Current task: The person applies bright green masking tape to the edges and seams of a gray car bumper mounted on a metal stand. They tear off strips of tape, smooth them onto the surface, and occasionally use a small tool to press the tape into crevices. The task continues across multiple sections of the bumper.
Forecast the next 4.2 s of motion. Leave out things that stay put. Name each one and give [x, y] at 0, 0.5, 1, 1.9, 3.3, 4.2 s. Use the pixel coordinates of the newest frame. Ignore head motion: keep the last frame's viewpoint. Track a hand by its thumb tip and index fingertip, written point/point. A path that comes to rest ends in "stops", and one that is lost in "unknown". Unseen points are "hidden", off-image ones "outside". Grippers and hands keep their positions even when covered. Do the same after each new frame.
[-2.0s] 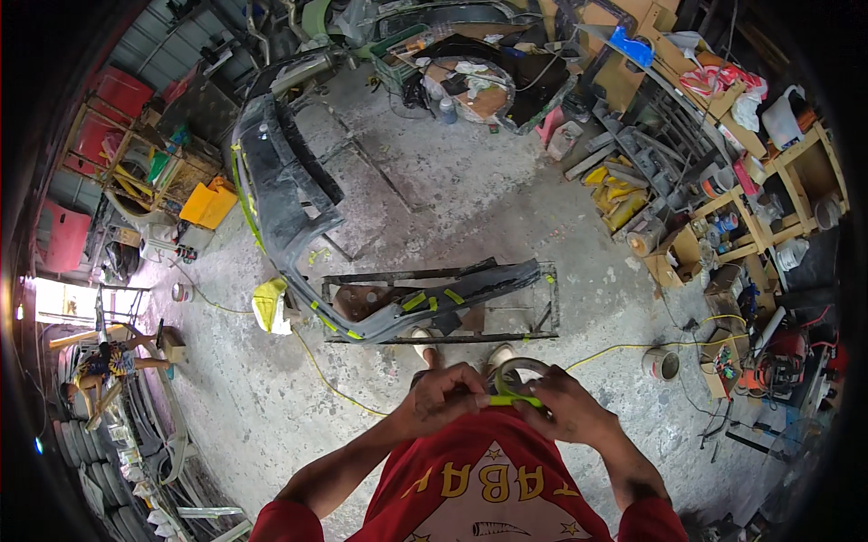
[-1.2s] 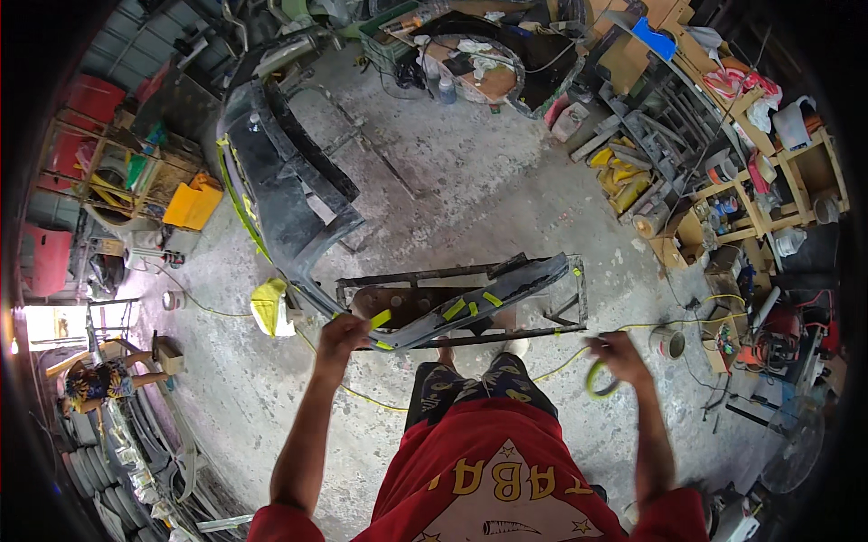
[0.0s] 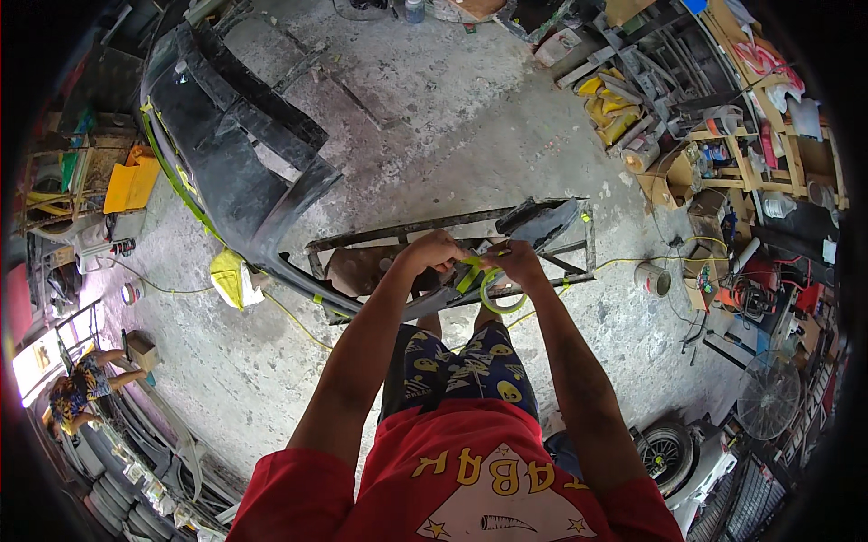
roll of green masking tape: [503, 290] [513, 268] [532, 280] [510, 290] [505, 282] [502, 287]
strip of green tape: [472, 260] [475, 247] [461, 256] [467, 260] [456, 257] [457, 273]
left hand: [470, 255]/[463, 260] [460, 261]/[461, 238] [454, 259]/[448, 258] [458, 268]/[453, 264] [444, 252]/[442, 249] [455, 264]/[455, 260]
right hand: [486, 258]/[489, 256] [488, 243]/[491, 248] [501, 258]/[498, 244] [479, 293]/[462, 256] [479, 280]/[464, 255] [473, 286]/[460, 258]

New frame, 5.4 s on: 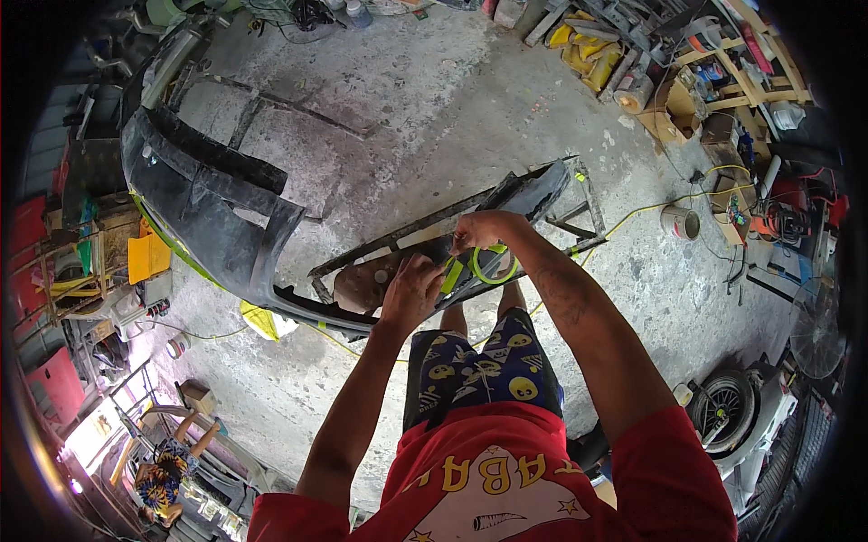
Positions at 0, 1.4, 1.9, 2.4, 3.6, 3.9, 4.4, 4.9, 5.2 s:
roll of green masking tape: [494, 263] [491, 263] [490, 259] [490, 260] [565, 328] [583, 323] [666, 304] [658, 295] [677, 296]
left hand: [438, 280]/[442, 269] [441, 266]/[442, 271] [434, 263]/[436, 264] [440, 263]/[445, 266] [532, 372]/[533, 372] [542, 364]/[542, 354] [641, 343]/[659, 332] [627, 353]/[643, 356] [658, 340]/[664, 324]
right hand: [452, 258]/[458, 252] [455, 257]/[455, 253] [452, 257]/[453, 250] [453, 259]/[455, 251] [536, 368]/[547, 332] [554, 368]/[559, 333] [629, 350]/[646, 311] [631, 335]/[638, 303] [648, 338]/[650, 298]

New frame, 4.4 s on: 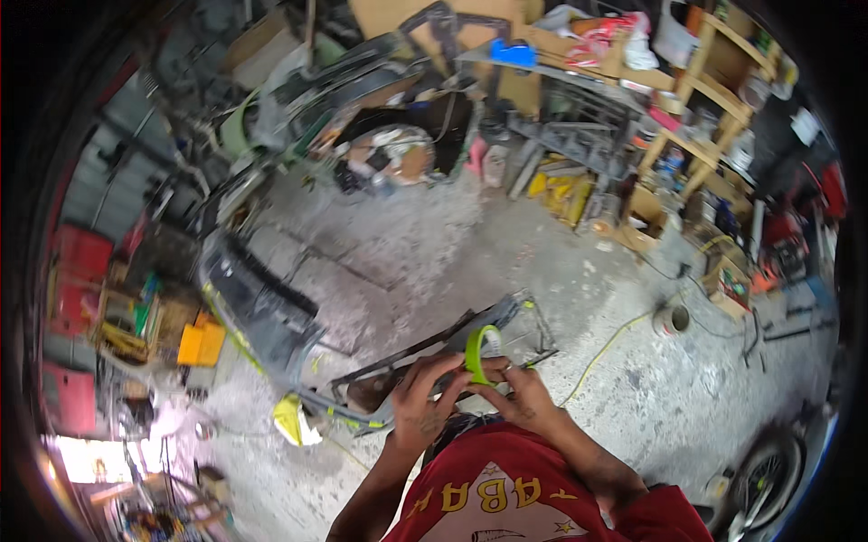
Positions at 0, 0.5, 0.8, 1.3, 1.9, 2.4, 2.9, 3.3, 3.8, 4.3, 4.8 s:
roll of green masking tape: [484, 355] [472, 349] [481, 345] [475, 356] [456, 359] [499, 416] [566, 388] [479, 441] [447, 438] [440, 430] [439, 430]
strip of green tape: hidden hidden hidden hidden [431, 377] [479, 445] [283, 443] [388, 372] [421, 368] stops
left hand: [461, 377]/[455, 362] [456, 385]/[450, 378] [460, 369]/[452, 355] [447, 368]/[441, 367] [414, 378]/[407, 380] [462, 448]/[456, 449] [278, 452]/[279, 451] [378, 367]/[378, 371] [419, 360]/[418, 362] [421, 365]/[419, 366] [423, 367]/[422, 366]
right hand: [476, 393]/[478, 364] [469, 379]/[463, 356] [476, 378]/[472, 353] [475, 377]/[478, 370] [458, 383]/[458, 371] [503, 453]/[493, 436] [546, 377]/[571, 378] [446, 424]/[445, 398] [418, 425]/[438, 381] [415, 419]/[431, 371] [413, 418]/[430, 373]

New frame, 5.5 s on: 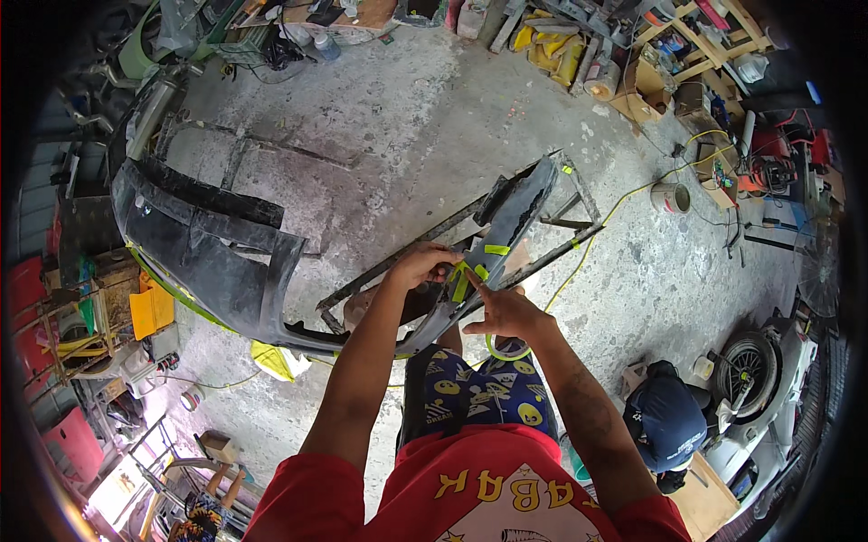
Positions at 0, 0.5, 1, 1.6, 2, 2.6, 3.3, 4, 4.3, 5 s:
roll of green masking tape: [509, 344] [507, 343] [508, 346] [518, 358] [584, 410] [571, 443] [576, 434] [574, 436] [582, 439] [626, 340]
left hand: [462, 258]/[458, 261] [435, 241]/[435, 240] [459, 258]/[459, 255] [460, 252]/[459, 252] [452, 257]/[452, 260] [450, 273]/[451, 265] [445, 267]/[446, 261] [449, 250]/[454, 247] [466, 252]/[458, 246] [417, 368]/[415, 360]
right hand: [468, 335]/[474, 269] [467, 335]/[472, 269] [467, 335]/[475, 270] [479, 346]/[487, 291] [564, 387]/[576, 369] [568, 415]/[569, 411] [573, 404]/[572, 402] [574, 406]/[572, 406] [581, 411]/[578, 410] [629, 356]/[630, 322]

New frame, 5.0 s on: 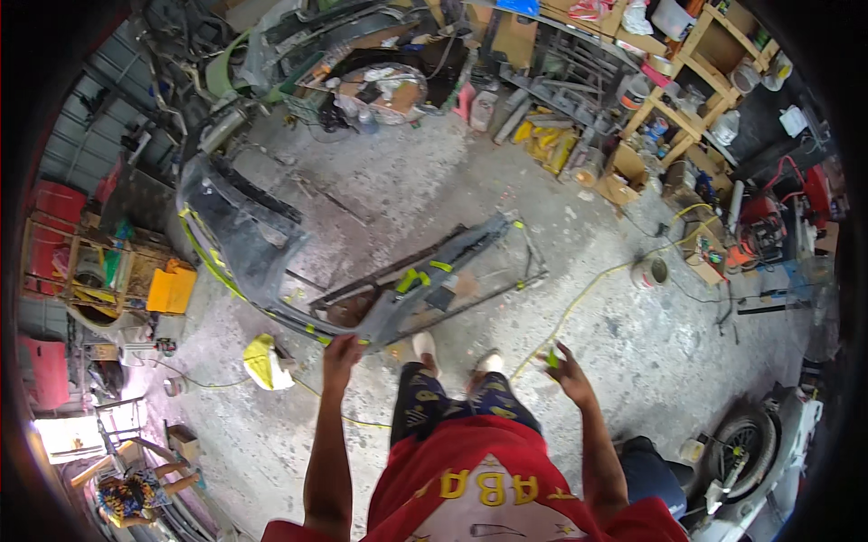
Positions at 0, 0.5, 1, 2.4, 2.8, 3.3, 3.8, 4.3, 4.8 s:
roll of green masking tape: [551, 358] [434, 380] [335, 477] [249, 350] [258, 352] [283, 363] [273, 384] [311, 448] [336, 362]
strip of green tape: hidden hidden hidden hidden hidden [264, 355] [259, 370] [213, 317] [348, 287]
left hand: [356, 340]/[358, 338] [404, 413]/[394, 402] [321, 483]/[315, 480] [240, 346]/[240, 333] [245, 346]/[245, 339] [254, 348]/[254, 341] [254, 357]/[253, 350] [205, 307]/[200, 303] [344, 277]/[343, 270]
right hand: [552, 370]/[556, 343] [439, 408]/[435, 351] [337, 492]/[325, 450] [244, 369]/[254, 324] [252, 365]/[274, 341] [265, 368]/[277, 374] [254, 385]/[269, 385] [287, 452]/[299, 448] [340, 337]/[356, 338]

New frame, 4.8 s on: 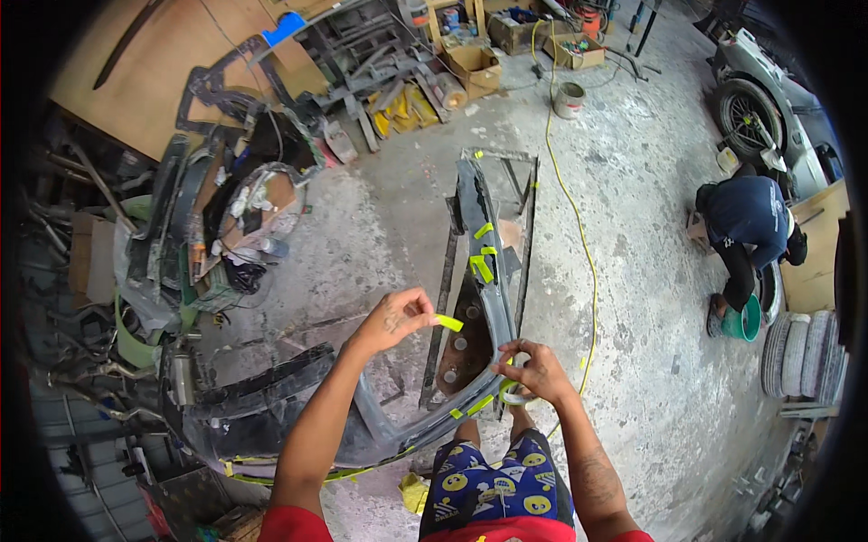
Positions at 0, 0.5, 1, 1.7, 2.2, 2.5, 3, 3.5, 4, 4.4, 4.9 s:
roll of green masking tape: [518, 392] [480, 380] [538, 322] [514, 326] [530, 333] [524, 324] stops
strip of green tape: [449, 322] [453, 276] [470, 299] [473, 292] [463, 296] [472, 296] stops
left hand: [435, 320]/[426, 317] [439, 277]/[435, 271] [454, 296]/[452, 289] [465, 287]/[463, 280] [455, 291]/[454, 280] [462, 292]/[461, 281] [465, 290]/[465, 280] [468, 289]/[468, 278] [469, 278]/[457, 263] [471, 278]/[459, 260] [473, 291]/[464, 260]
right hand: [495, 369]/[504, 355] [487, 380]/[487, 358] [479, 327]/[498, 310] [475, 309]/[483, 306] [470, 324]/[505, 298] [465, 314]/[503, 282] [475, 309]/[511, 277] stops

